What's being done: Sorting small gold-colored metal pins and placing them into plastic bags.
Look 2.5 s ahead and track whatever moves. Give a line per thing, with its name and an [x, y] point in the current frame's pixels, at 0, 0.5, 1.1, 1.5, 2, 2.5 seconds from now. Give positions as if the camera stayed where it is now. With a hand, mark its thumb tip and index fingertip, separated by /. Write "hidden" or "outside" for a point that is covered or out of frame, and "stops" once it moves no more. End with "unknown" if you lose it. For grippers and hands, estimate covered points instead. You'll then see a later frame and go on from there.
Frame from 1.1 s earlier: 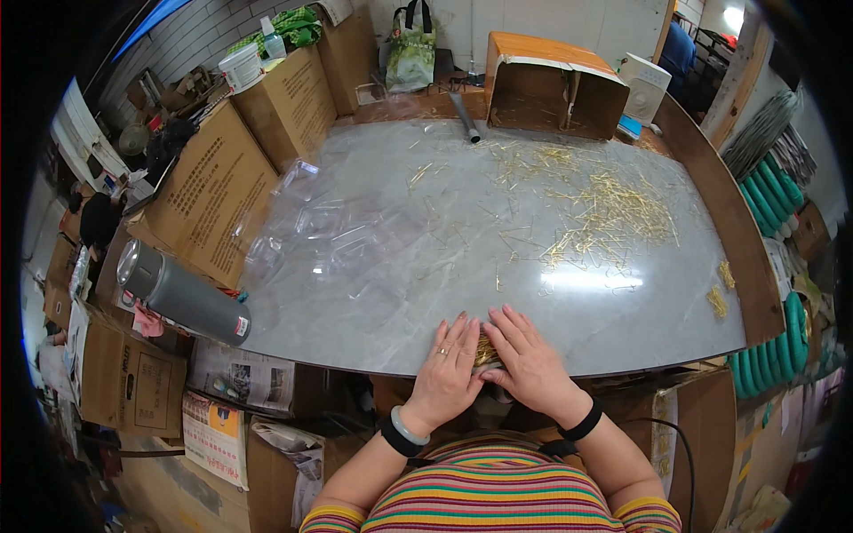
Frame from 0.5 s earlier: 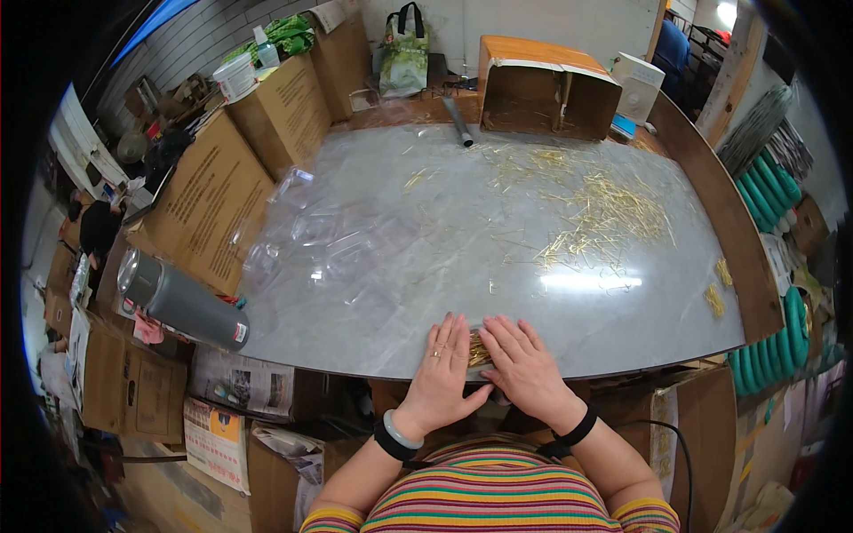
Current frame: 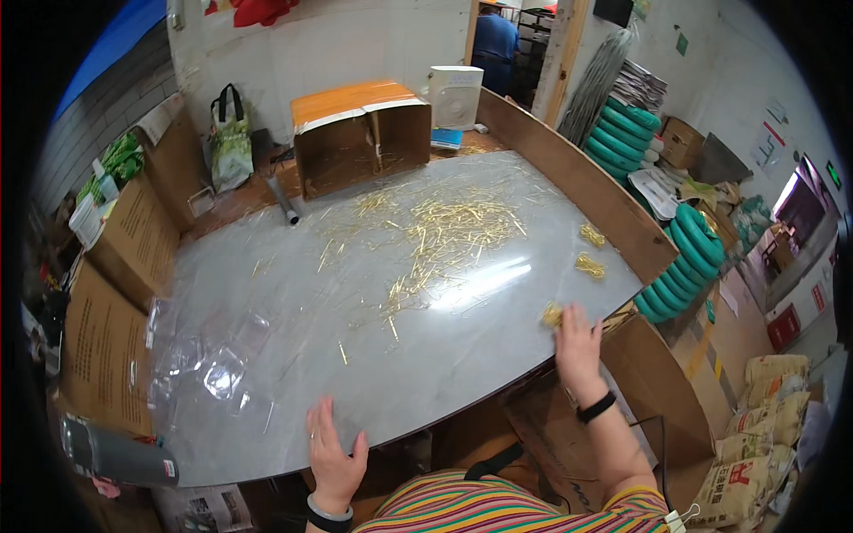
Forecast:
small plastic bag of gold pins: [552, 316] [567, 272] [574, 270] stops
bunch of loose gold pins: [405, 288] [405, 288] [412, 295] [393, 319] [370, 347] [372, 354]
left hand: [359, 438]/[325, 401] [353, 435]/[326, 400] [375, 425]/[347, 390] [395, 420]/[355, 385] [392, 415]/[351, 381] [390, 409]/[349, 377]
right hand: [556, 335]/[564, 310] [570, 288]/[578, 266] [415, 322]/[409, 282] [403, 354]/[396, 310] [401, 332]/[376, 323] [394, 345]/[372, 326]

